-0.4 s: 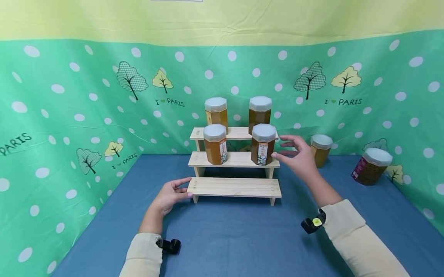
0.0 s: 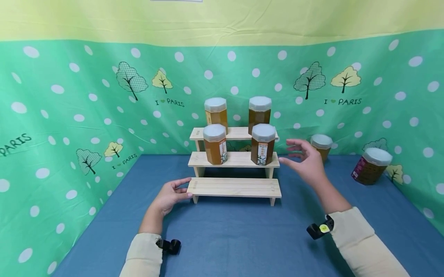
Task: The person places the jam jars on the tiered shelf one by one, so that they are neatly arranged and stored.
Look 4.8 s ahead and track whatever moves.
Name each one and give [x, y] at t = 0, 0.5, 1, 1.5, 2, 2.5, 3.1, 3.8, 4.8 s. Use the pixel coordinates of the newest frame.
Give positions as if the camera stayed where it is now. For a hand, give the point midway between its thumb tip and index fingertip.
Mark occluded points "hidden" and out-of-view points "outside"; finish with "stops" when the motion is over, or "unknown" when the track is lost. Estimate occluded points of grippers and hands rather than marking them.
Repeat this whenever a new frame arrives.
right hand: [283, 150] [292, 156] [306, 160] [318, 158] [324, 156] [323, 149] [325, 144] [326, 143] [321, 142]

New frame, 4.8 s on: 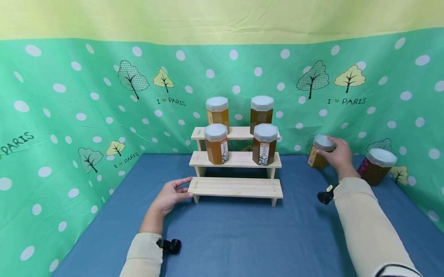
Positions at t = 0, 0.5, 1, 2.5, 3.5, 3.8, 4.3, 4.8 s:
golden jam jar with yellow label: [321, 152] [322, 153] [322, 156] [319, 169] [316, 175] [313, 177] [310, 178] [305, 178]
right hand: [324, 142] [325, 145] [325, 147] [324, 162] [319, 167] [317, 168] [314, 168] [308, 167]

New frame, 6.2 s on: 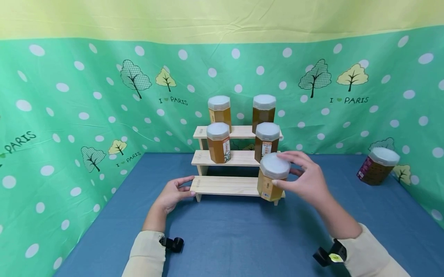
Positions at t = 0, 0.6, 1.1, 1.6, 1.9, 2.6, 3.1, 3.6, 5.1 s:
golden jam jar with yellow label: [273, 177] [257, 178] [245, 180] [235, 180] [232, 178] [225, 175] [220, 173] stops
right hand: [273, 168] [256, 169] [242, 171] [232, 171] [228, 169] [221, 167] [216, 164] [216, 164] [252, 175]

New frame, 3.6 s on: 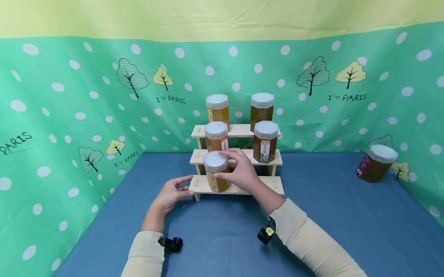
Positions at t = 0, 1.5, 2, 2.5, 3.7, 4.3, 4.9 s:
right hand: [214, 163] [250, 174] [266, 176] [284, 174] [334, 164] [362, 162] [383, 163]

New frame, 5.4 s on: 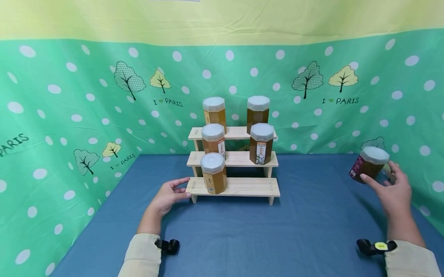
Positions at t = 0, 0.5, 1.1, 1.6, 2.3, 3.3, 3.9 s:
dark jam jar with purple label: [369, 165] [369, 165] [369, 165] [369, 165] [365, 167] [360, 173] [353, 175]
right hand: [380, 168] [380, 165] [383, 162] [379, 156] [375, 157] [369, 163] [363, 165]

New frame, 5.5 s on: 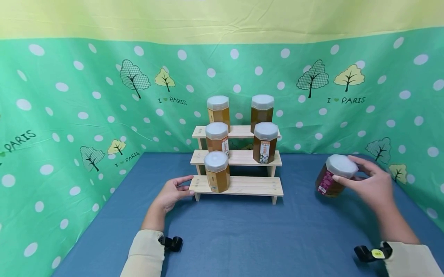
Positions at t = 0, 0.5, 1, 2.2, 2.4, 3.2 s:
dark jam jar with purple label: [336, 175] [327, 176] [318, 176] [292, 174] [286, 175] [268, 176]
right hand: [343, 166] [333, 167] [322, 168] [295, 166] [289, 167] [269, 166]

